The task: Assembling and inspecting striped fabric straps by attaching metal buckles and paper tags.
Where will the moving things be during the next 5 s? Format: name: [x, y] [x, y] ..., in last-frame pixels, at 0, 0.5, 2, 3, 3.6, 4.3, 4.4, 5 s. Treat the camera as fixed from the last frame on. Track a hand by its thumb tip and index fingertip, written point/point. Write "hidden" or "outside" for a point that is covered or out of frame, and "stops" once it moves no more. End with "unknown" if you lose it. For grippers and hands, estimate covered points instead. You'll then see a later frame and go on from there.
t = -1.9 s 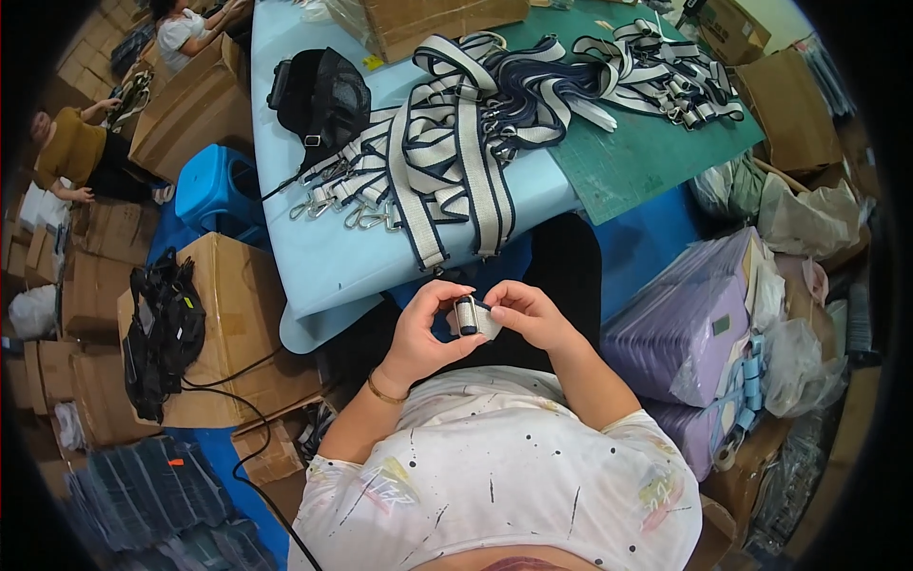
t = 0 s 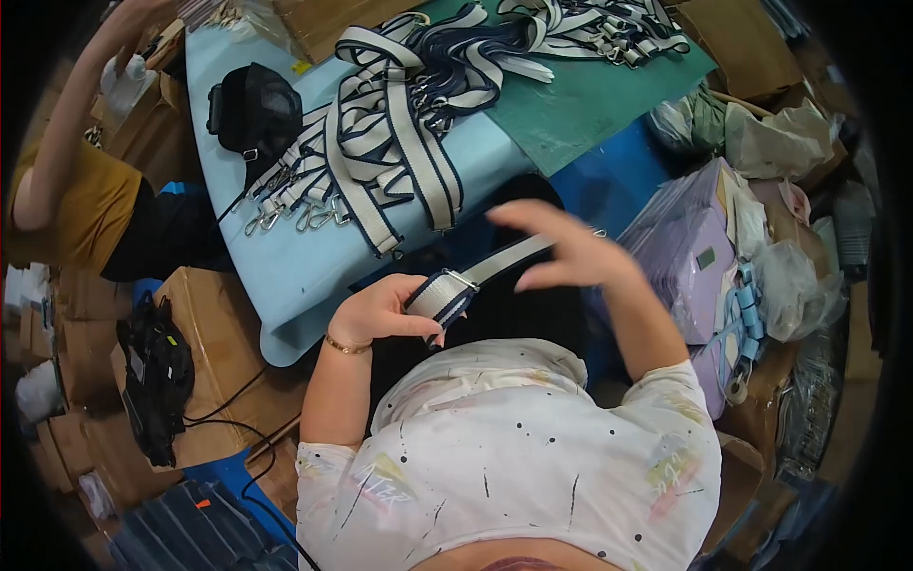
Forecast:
white strap with navy edges: [478, 274] [504, 265] [562, 263] [492, 287] [504, 281] [522, 280] [522, 282] [478, 317]
left hand: [438, 332]/[453, 311] [406, 369]/[422, 354] [463, 350]/[474, 334] [446, 325]/[450, 331] [436, 331]/[457, 309] [465, 328]/[471, 317] [462, 330]/[469, 317] [427, 351]/[440, 321]
right hand: [523, 287]/[498, 216] [608, 232]/[563, 172] [722, 183]/[662, 139] [540, 226]/[538, 195] [453, 370]/[414, 315] [462, 344]/[424, 294] [458, 344]/[422, 295] [497, 301]/[484, 287]

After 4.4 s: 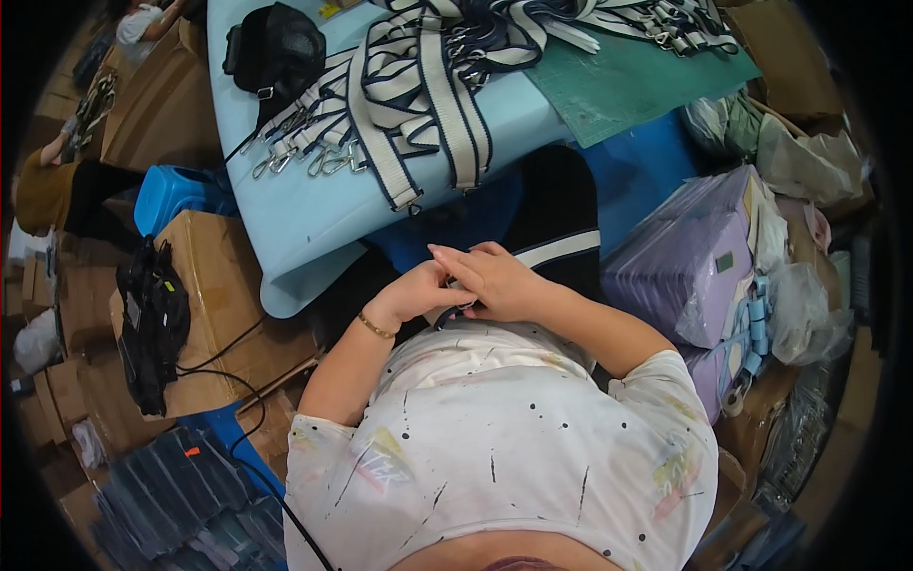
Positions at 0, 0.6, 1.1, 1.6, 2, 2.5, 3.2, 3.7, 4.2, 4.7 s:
white strap with navy edges: [542, 254] [491, 285] [482, 271] [537, 182] [509, 88] [493, 91] [502, 88] [518, 98] stops
white paper strip: hidden hidden hidden hidden hidden [560, 33] [567, 75] [455, 167] [430, 187] [411, 137]
left hand: [474, 297]/[481, 283] [434, 314]/[451, 284] [420, 307]/[429, 305] [312, 236]/[348, 222] [383, 154]/[391, 156] [393, 146]/[396, 154] [392, 148]/[399, 157] [426, 159]/[420, 159] [429, 194]/[428, 180] [403, 152]/[403, 130]
right hand: [466, 310]/[436, 255] [513, 271]/[502, 254] [523, 269]/[508, 237] [683, 182]/[677, 162] [604, 59]/[602, 41] [578, 33]/[579, 34] [609, 117]/[601, 113] [490, 194]/[478, 186] [474, 204]/[456, 187] [418, 170]/[419, 150]

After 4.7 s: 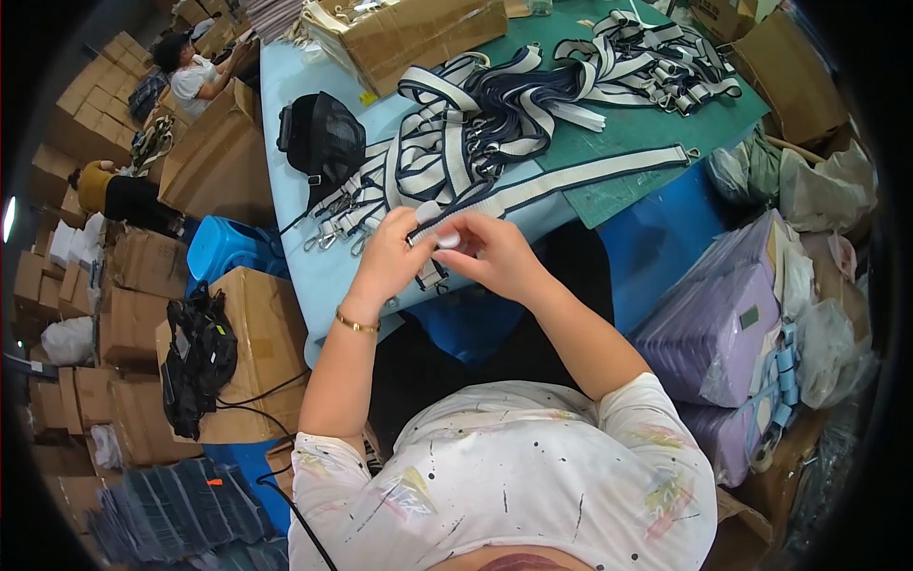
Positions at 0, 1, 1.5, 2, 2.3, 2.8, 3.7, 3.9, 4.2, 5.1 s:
white strap with navy edges: [531, 188] [516, 183] [515, 183] [510, 186] [512, 183] [515, 179] [504, 183] [500, 185] [510, 179] [521, 167]
white paper strip: [437, 226] [417, 211] [418, 215] [410, 209] [415, 214] [417, 209] [433, 219] stops
left hand: [430, 239]/[431, 219] [415, 222]/[421, 224] [414, 225]/[419, 216] [406, 220]/[410, 207] [407, 219]/[411, 202] [408, 219]/[411, 203] [419, 230]/[429, 208] [422, 229]/[431, 209] [419, 229]/[430, 210] [430, 230]/[430, 213]
right hand: [441, 256]/[443, 237] [424, 224]/[432, 213] [423, 232]/[425, 216] [422, 223]/[425, 220] [421, 218]/[424, 219] [419, 217]/[423, 217] [433, 208]/[433, 215] [440, 218]/[439, 209] [440, 212]/[446, 199] [430, 202]/[429, 180]

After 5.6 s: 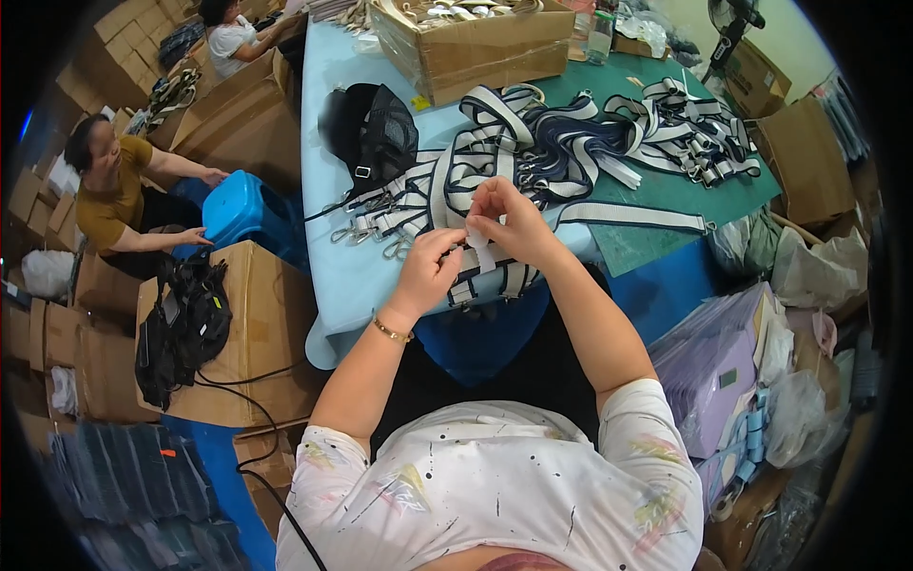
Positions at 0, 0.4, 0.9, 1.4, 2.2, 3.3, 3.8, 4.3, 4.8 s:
white strap with navy edges: [575, 213] [567, 212] [553, 217] [555, 216] [559, 226] stops
white paper strip: [481, 248] [478, 241] [447, 240] [474, 246] [461, 233] [452, 241] [433, 236] [442, 249] [449, 244]
left hand: [467, 252]/[468, 241] [464, 250]/[463, 232] [469, 244]/[455, 214] [462, 265]/[461, 249] [458, 251]/[453, 234] [451, 245]/[441, 246] [447, 250]/[433, 243] [457, 255]/[449, 232] [458, 268]/[443, 244]
right hand: [473, 222]/[477, 203] [468, 216]/[480, 203] [450, 228]/[457, 203] [456, 213]/[471, 194] [455, 201]/[477, 185] [432, 217]/[449, 201] [423, 218]/[443, 200] [432, 229]/[429, 204] [431, 218]/[436, 216]

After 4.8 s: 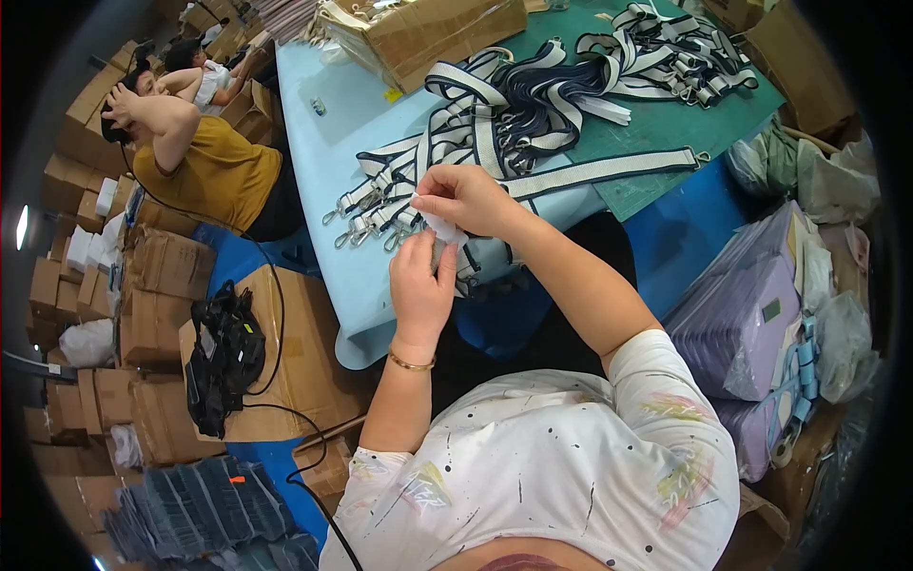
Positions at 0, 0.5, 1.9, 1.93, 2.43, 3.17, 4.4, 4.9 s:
white strap with navy edges: [542, 181] [540, 183] [537, 184] [538, 184] [536, 184] [532, 185] [601, 271] [811, 125]
white paper strip: [441, 226] [426, 234] [444, 227] [444, 228] [440, 232] [421, 243] [531, 342] [844, 157]
left hand: [454, 247]/[435, 227] [445, 223]/[442, 207] [458, 258]/[438, 236] [458, 258]/[439, 235] [441, 253]/[435, 240] [441, 245]/[440, 241] [506, 348]/[511, 317] [416, 259]/[402, 235]
right hand: [417, 205]/[422, 202] [412, 231]/[410, 221] [431, 213]/[437, 207] [430, 211]/[437, 205] [424, 219]/[433, 214] [419, 232]/[419, 222] [562, 335]/[549, 316] unknown

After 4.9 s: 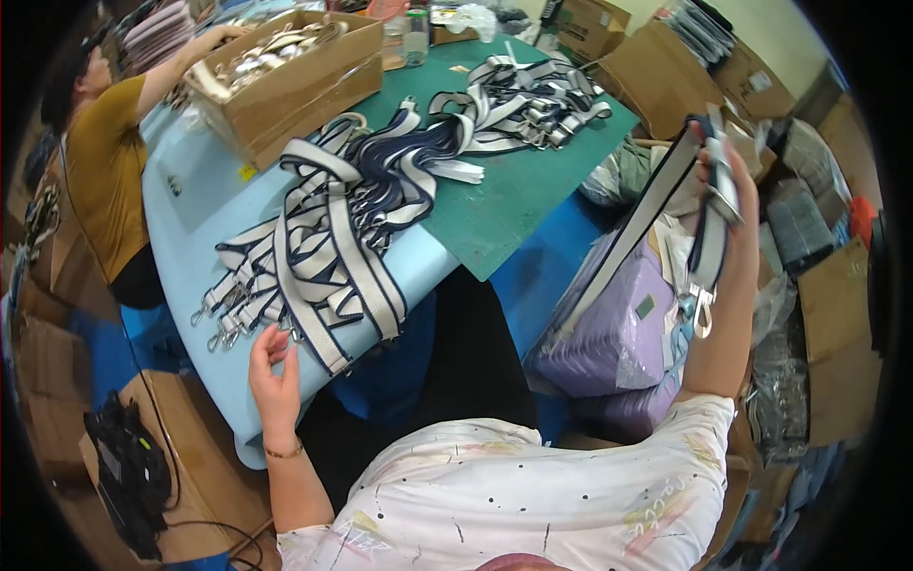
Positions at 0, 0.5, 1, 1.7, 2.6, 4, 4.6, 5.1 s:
white strap with navy edges: [685, 157] [605, 54] [568, 102] [568, 102] hidden hidden hidden hidden
white paper strip: [720, 178] [613, 24] hidden hidden hidden hidden hidden hidden
white strap with navy edges: [320, 157] [320, 157] [328, 147] [322, 336] [422, 206] [457, 223] stops
white strap with navy edges: hidden hidden hidden hidden hidden [424, 30] [395, 398] [369, 375]
left hand: [294, 347]/[276, 324] [292, 346]/[284, 333] [311, 344]/[299, 330] [331, 371]/[315, 340] [361, 330]/[335, 298] [338, 335]/[304, 311] [405, 408]/[353, 347] [393, 384]/[358, 361]
right hand: [730, 146]/[703, 129] [625, 21]/[619, 36] [346, 170]/[348, 130] [361, 350]/[339, 338] [435, 126]/[429, 107] unknown

